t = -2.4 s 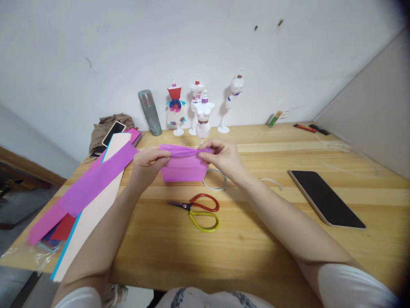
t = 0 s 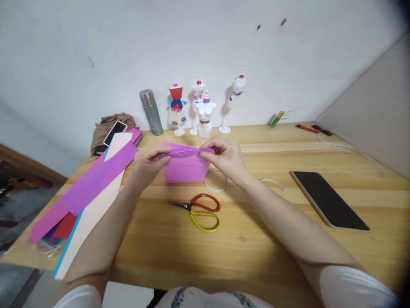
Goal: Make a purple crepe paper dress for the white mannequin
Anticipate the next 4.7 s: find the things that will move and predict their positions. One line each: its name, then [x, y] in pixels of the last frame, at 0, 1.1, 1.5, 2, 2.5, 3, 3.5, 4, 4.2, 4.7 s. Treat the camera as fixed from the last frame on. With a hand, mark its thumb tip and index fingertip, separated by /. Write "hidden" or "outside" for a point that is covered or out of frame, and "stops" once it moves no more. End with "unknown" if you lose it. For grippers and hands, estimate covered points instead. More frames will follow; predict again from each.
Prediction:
pleated purple crepe paper: [186, 163] [186, 162] [186, 164] [183, 167] [187, 173] [187, 174] [186, 174] [185, 174] [186, 173] [184, 166]
left hand: [171, 157]/[171, 153] [169, 156]/[168, 151] [164, 151]/[168, 148] [159, 148]/[162, 147] [186, 167]/[185, 167] [182, 163]/[184, 164] [180, 163]/[183, 161] [177, 161]/[181, 160] [178, 161]/[180, 164] [162, 148]/[160, 150]
right hand: [198, 152]/[200, 151] [200, 152]/[201, 151] [199, 154]/[199, 155] [196, 158]/[195, 162] [194, 163]/[193, 167] [194, 163]/[193, 166] [194, 163]/[193, 165] [194, 163]/[194, 166] [195, 162]/[193, 166] [196, 157]/[196, 160]

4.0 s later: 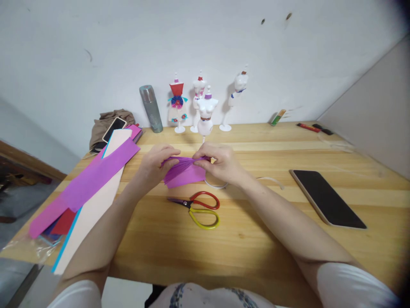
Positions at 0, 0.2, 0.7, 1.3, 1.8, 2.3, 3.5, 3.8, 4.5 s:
pleated purple crepe paper: [185, 171] [186, 171] [184, 164] [181, 163] [190, 165] [201, 188] [197, 196] stops
left hand: [178, 158]/[181, 157] [178, 158]/[181, 162] [162, 145]/[160, 147] [174, 154]/[167, 136] [177, 157]/[172, 143] [197, 180]/[188, 174] [198, 201]/[200, 196] [199, 202]/[200, 197] [195, 197]/[195, 193]
right hand: [195, 160]/[194, 163] [195, 160]/[194, 163] [197, 155]/[196, 157] [195, 156]/[194, 158] [209, 158]/[209, 160] [226, 180]/[226, 181] [216, 195]/[215, 197] stops

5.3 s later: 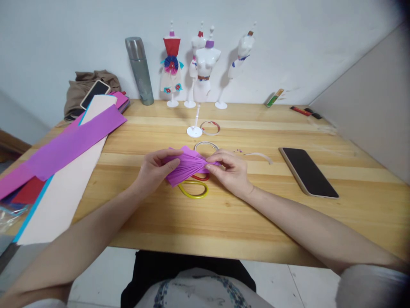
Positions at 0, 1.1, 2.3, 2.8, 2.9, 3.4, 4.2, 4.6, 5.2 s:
left hand: [182, 160]/[182, 153] [186, 166]/[185, 163] [182, 161]/[178, 161] [167, 148]/[167, 142] [170, 149]/[172, 141] [177, 156]/[175, 154] [178, 157]/[175, 161] [181, 162]/[181, 160] [187, 174]/[191, 176]

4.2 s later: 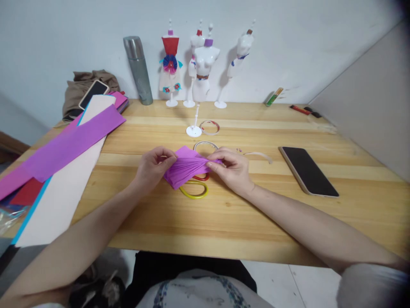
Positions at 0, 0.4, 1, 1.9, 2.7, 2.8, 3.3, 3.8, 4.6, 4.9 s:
left hand: [177, 157]/[174, 161] [180, 162]/[181, 160] [187, 174]/[190, 176] [186, 169]/[185, 173] [184, 168]/[185, 168] [184, 167]/[185, 166] [182, 164]/[185, 165] [184, 167]/[187, 164] [183, 165]/[184, 165] [165, 148]/[171, 150]
right hand: [206, 162]/[207, 162] [204, 164]/[205, 166] [203, 167]/[203, 169] [202, 168]/[201, 170] [202, 167]/[201, 170] [202, 168]/[201, 170] [201, 168]/[200, 171] [202, 168]/[200, 171] [203, 165]/[203, 166] [204, 163]/[204, 164]

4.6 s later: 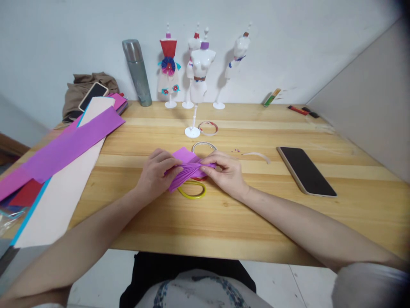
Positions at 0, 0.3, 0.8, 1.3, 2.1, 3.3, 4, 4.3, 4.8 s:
pleated purple crepe paper: [187, 166] [182, 167] [181, 163] [183, 161] [189, 164] [185, 165] [182, 164] [177, 148] [179, 126]
left hand: [181, 165]/[182, 166] [163, 149]/[169, 151] [161, 146]/[165, 149] [157, 147]/[161, 142] [193, 174]/[193, 174] [185, 172]/[184, 178] [173, 159]/[174, 164] [164, 143]/[164, 150] [174, 123]/[175, 127]
right hand: [201, 166]/[201, 167] [202, 164]/[202, 165] [205, 159]/[208, 158] [205, 157]/[210, 155] [194, 174]/[195, 176] [201, 169]/[192, 168] [200, 173]/[196, 176] [188, 169]/[184, 163] [169, 115]/[170, 119]

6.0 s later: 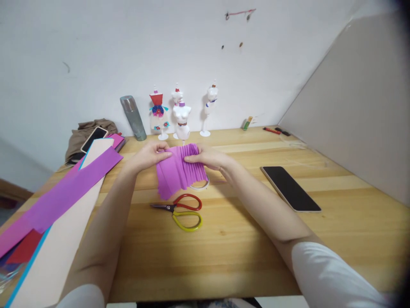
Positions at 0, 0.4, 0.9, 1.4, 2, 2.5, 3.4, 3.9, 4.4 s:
pleated purple crepe paper: [179, 169] [175, 163] [172, 158] [172, 152] [169, 145] [171, 147] [161, 181] [175, 171] [167, 183]
left hand: [172, 154]/[166, 158] [164, 149]/[161, 150] [162, 140]/[159, 146] [168, 135]/[165, 136] [170, 128]/[167, 129] [168, 133]/[165, 135] [155, 159]/[152, 157] [147, 177]/[139, 173] [168, 152]/[169, 156]
right hand: [182, 162]/[181, 157] [187, 158]/[185, 150] [190, 148]/[193, 145] [197, 138]/[200, 137] [196, 136]/[196, 134] [197, 136]/[198, 135] [187, 172]/[189, 171] [202, 156]/[205, 156] [181, 193]/[181, 191]

